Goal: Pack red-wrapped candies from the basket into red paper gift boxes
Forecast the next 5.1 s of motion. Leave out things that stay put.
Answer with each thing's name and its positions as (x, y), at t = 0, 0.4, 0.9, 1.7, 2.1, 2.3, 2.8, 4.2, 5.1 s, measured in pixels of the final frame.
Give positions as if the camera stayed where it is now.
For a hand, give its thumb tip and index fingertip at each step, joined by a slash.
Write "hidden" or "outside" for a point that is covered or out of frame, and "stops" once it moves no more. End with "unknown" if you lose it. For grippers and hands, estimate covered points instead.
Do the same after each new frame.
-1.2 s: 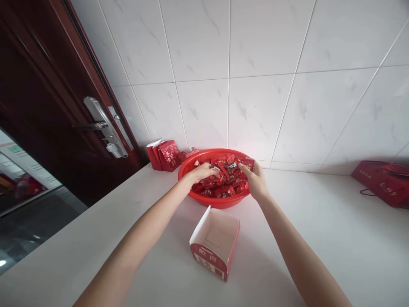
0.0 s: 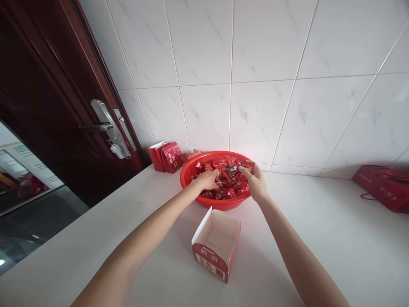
handful of red-wrapped candies: (247, 167) (246, 167) (247, 166) (246, 167) (248, 167) (248, 167) (247, 168) (225, 206) (221, 217)
small bunch of red-wrapped candies: hidden hidden hidden (218, 181) (214, 167) (214, 167) (213, 170) (200, 199) (199, 199)
left hand: (216, 190)/(218, 179) (215, 192)/(224, 182) (217, 185)/(219, 186) (219, 193)/(220, 189) (222, 172)/(220, 165) (219, 169)/(217, 164) (219, 176)/(219, 169) (201, 209)/(209, 206) (202, 207)/(207, 202)
right hand: (239, 165)/(241, 164) (238, 165)/(240, 164) (238, 165)/(240, 164) (237, 165)/(240, 164) (240, 163)/(242, 163) (240, 164)/(243, 163) (239, 164)/(242, 164) (216, 225)/(218, 215) (216, 222)/(215, 223)

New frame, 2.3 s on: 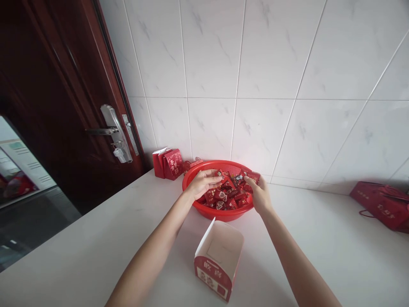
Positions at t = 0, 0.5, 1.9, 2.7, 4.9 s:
handful of red-wrapped candies: (251, 178) (251, 180) (231, 217) (227, 228) (223, 259)
small bunch of red-wrapped candies: (218, 177) (218, 180) (206, 209) (205, 209) hidden
left hand: (223, 179)/(221, 174) (224, 186)/(223, 179) (208, 219)/(215, 217) (208, 218)/(212, 213) (230, 225)/(231, 223)
right hand: (244, 175)/(246, 174) (243, 176)/(245, 175) (221, 237)/(223, 226) (222, 233)/(220, 235) unknown

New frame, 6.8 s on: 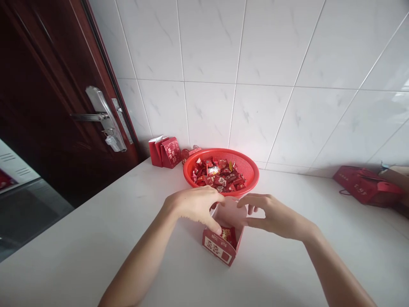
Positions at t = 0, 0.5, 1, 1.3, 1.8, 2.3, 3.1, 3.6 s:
red paper gift box: (223, 236) (223, 237) (223, 233) (226, 234) (232, 232) (232, 233) (240, 231) (246, 230)
left hand: (220, 234)/(221, 210) (228, 231)/(222, 230) (222, 231)/(220, 230) (223, 231)/(223, 225) (229, 226)/(227, 218) (227, 226)/(220, 217) (238, 233)/(233, 219) (246, 233)/(237, 219)
right hand: (242, 219)/(237, 213) (233, 216)/(232, 216) (241, 211)/(237, 207) (244, 211)/(250, 216) (248, 217)/(255, 220) (243, 227)/(241, 230) (250, 241)/(237, 219) (256, 237)/(246, 221)

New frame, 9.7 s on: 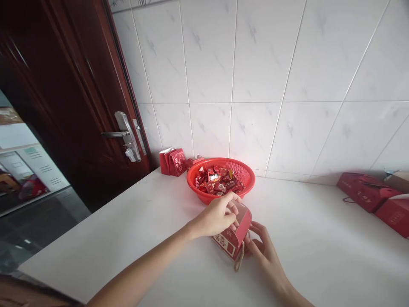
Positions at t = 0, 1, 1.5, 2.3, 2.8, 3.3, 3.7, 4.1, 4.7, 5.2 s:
red gift box with rope handles: (233, 230) (222, 226) (213, 224) stops
left hand: (236, 218)/(242, 206) (220, 218)/(225, 204) (194, 174)/(191, 167) (220, 190)/(219, 186) (220, 205)/(222, 194) unknown
right hand: (248, 234)/(247, 224) (241, 220)/(235, 216) (243, 217)/(237, 219) (241, 218)/(238, 218) (239, 220)/(236, 220) (238, 221)/(236, 220) (237, 222)/(236, 221) (236, 223)/(236, 221) stops

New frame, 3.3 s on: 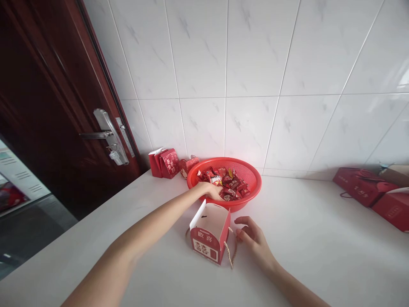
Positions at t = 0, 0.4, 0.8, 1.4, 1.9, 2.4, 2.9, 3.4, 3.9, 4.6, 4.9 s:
few red-wrapped candies: hidden hidden hidden hidden (226, 185) (227, 180) (225, 179) (223, 178) (211, 175) hidden hidden

